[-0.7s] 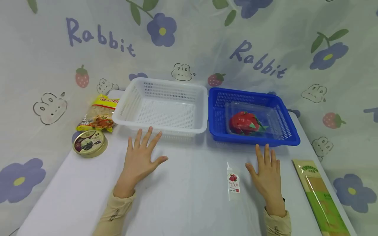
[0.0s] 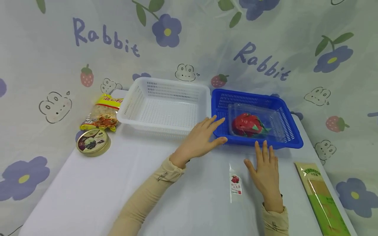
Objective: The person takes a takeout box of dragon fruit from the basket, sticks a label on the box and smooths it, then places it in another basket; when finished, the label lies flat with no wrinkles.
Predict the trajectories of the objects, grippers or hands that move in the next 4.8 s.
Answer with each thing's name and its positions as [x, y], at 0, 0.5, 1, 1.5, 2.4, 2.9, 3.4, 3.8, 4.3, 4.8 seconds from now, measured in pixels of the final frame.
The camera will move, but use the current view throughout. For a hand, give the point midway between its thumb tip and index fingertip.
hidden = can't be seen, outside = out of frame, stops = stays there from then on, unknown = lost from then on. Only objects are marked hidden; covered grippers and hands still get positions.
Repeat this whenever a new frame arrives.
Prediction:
clear plastic takeout box of dragon fruit: [256, 123] [256, 123] [256, 123] [255, 123] [260, 117] [259, 112] [261, 111] [261, 115] [247, 129] [216, 147]
left hand: [222, 129] [235, 106] [240, 111] [239, 116] [245, 114] [236, 104] [234, 100] [232, 103] [216, 118] [182, 143]

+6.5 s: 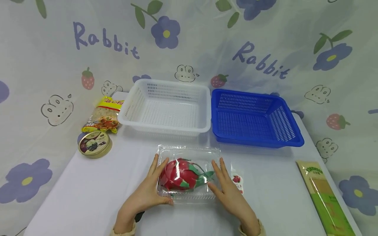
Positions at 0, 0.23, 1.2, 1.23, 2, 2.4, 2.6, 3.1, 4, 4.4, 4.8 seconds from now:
red and white fruit label sticker: [237, 183] [237, 184] [236, 187] [236, 187] [226, 184] [210, 197] [207, 197] [213, 194] [207, 205] [205, 202] [195, 183]
white label backing paper strip: [237, 177] hidden hidden hidden [225, 183] [210, 195] [209, 192] [216, 177] [243, 180] [247, 180] [247, 180]
left hand: [167, 182] [166, 182] [171, 183] [171, 183] [184, 176] [200, 183] [200, 187] [204, 198] [202, 199] [199, 198] [188, 184]
right hand: [208, 173] [225, 165] [238, 172] [238, 172] [222, 171] [203, 185] [202, 185] [211, 176] [242, 169] [243, 174] [245, 168]

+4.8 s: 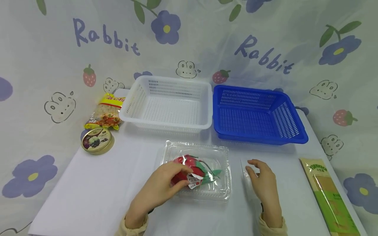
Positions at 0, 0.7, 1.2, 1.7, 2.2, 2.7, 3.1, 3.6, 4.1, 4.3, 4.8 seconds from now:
red and white fruit label sticker: [194, 180] [193, 179] [195, 171] [195, 169] stops
left hand: [187, 182] [186, 177] [188, 171] [186, 169] [182, 175] [186, 168] [189, 163] [181, 163] [169, 168] [170, 175] [170, 182]
right hand: [246, 166] [194, 187] [195, 178] [193, 179] [195, 183] [193, 170] [194, 169] [200, 168] [215, 169] [217, 171] [208, 187]

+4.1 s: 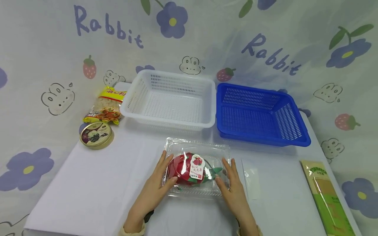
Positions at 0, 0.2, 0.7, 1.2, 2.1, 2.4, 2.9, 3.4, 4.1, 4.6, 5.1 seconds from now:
clear plastic takeout box of dragon fruit: [196, 168] [196, 168] [196, 169] [188, 161] [177, 113] [177, 106] [177, 99] [176, 88] [180, 90] [182, 94] [180, 97]
red and white fruit label sticker: [197, 167] [197, 168] [196, 167] [190, 158] [175, 105] [175, 98] [176, 91] [175, 80] [182, 80] [184, 83] [180, 87]
left hand: [172, 168] [172, 175] [172, 181] [166, 180] [149, 127] [150, 118] [154, 106] [153, 92] [163, 84] [164, 86] [160, 92]
right hand: [218, 169] [220, 171] [211, 187] [207, 182] [199, 129] [196, 121] [199, 111] [191, 123] [188, 131] stops

